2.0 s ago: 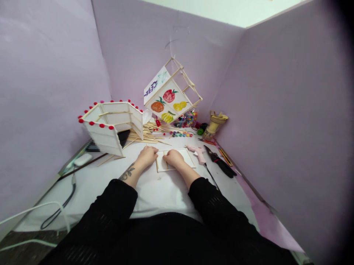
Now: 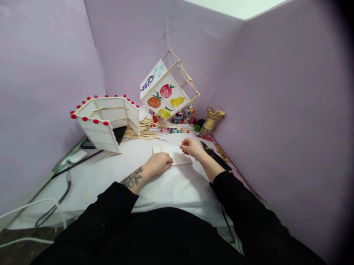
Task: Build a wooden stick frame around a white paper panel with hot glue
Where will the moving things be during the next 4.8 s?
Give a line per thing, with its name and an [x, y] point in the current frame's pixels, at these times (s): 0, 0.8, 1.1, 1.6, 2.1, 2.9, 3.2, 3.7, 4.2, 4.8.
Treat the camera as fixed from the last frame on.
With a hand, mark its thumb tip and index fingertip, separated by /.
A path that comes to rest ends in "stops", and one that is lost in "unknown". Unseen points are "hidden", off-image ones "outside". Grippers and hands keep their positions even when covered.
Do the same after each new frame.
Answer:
left hand: [170, 164]/[172, 165] [170, 164]/[171, 166] [170, 164]/[172, 166] [156, 155]/[158, 155] [157, 159]/[159, 159] [159, 155]/[162, 153] [161, 156]/[165, 153] [162, 156]/[166, 152] [159, 155]/[164, 149] [155, 155]/[155, 155]
right hand: [180, 148]/[182, 148] [181, 154]/[182, 155] [180, 152]/[181, 152] [169, 157]/[166, 157] [164, 160]/[165, 161] [164, 157]/[165, 159] [164, 157]/[165, 160] [176, 168]/[172, 169] [175, 172]/[170, 173] [167, 147]/[168, 148]

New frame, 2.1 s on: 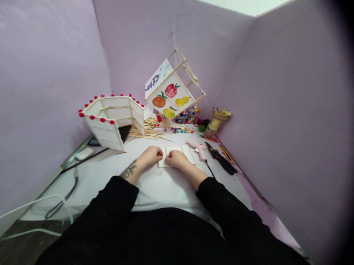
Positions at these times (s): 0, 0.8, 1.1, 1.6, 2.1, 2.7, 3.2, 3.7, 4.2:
left hand: [161, 158]/[163, 158] [163, 154]/[166, 152] [165, 156]/[169, 152] [165, 155]/[169, 152] [163, 154]/[167, 148] [159, 155]/[159, 154] stops
right hand: [167, 159]/[168, 161] [167, 157]/[169, 159] [168, 157]/[169, 159] [180, 168]/[175, 169] [178, 172]/[173, 173] [171, 147]/[172, 147] [166, 137]/[166, 137] [170, 158]/[172, 162] [168, 159]/[169, 161]

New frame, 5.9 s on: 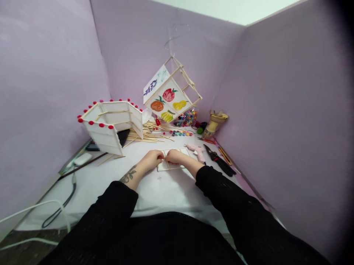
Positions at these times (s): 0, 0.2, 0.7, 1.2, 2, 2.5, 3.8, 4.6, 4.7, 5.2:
white paper panel with stick frame: [174, 160] [174, 160] [174, 160] [174, 160] [165, 161] stops
black pruning shears: [219, 161] [219, 161] [215, 157] [226, 154] [191, 152] [215, 169] [194, 179] [191, 176] [191, 176] [200, 174]
short wooden stick: [165, 160] [168, 161] [168, 161] [168, 161] [168, 161] [170, 165] [173, 164] [173, 164] [173, 164] [171, 160]
left hand: [160, 161]/[164, 160] [160, 161]/[164, 160] [157, 153]/[160, 152] [159, 148]/[161, 147] [152, 170]/[155, 168] [166, 160]/[166, 162] [172, 163]/[173, 166] [173, 163]/[174, 165] [174, 163]/[174, 165] [169, 153]/[171, 158]
right hand: [164, 162]/[167, 164] [171, 152]/[175, 157] [216, 163]/[219, 160] [224, 157]/[225, 160] [186, 155]/[190, 157] [212, 178]/[210, 178] [194, 183]/[194, 183] [188, 177]/[191, 176] [187, 175]/[192, 176] [198, 178]/[202, 180]

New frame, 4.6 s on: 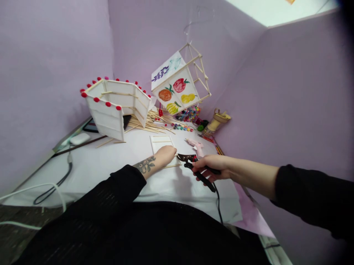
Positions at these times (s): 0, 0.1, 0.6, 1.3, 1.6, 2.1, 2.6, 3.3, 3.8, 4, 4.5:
black pruning shears: [196, 167] [196, 167] [204, 167] [189, 159] [190, 159] [189, 152] [216, 157] [218, 163] stops
short wooden stick: [175, 155] [176, 155] [174, 151] [182, 138] [184, 139] [182, 133] [174, 137] [179, 154] [174, 156] [172, 156] [167, 158]
left hand: [174, 155]/[174, 157] [174, 155]/[173, 157] [171, 144]/[172, 150] [175, 141]/[175, 145] [176, 142]/[176, 146] [176, 136]/[176, 139] [167, 140]/[171, 139] [172, 154]/[171, 154] [155, 151]/[156, 151] stops
right hand: [190, 168]/[194, 168] [190, 166]/[194, 168] [200, 170]/[204, 173] [188, 171]/[187, 166] [187, 170]/[190, 159] [186, 161]/[188, 162] [212, 159]/[219, 159] [185, 160]/[185, 154] [160, 157]/[158, 159] [161, 157]/[160, 160] [170, 152]/[165, 153]

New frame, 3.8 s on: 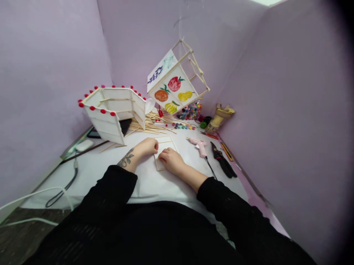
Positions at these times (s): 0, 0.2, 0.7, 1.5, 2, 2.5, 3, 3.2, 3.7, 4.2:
right hand: [160, 158]/[159, 160] [162, 158]/[161, 161] [170, 153]/[165, 154] [182, 157]/[176, 158] stops

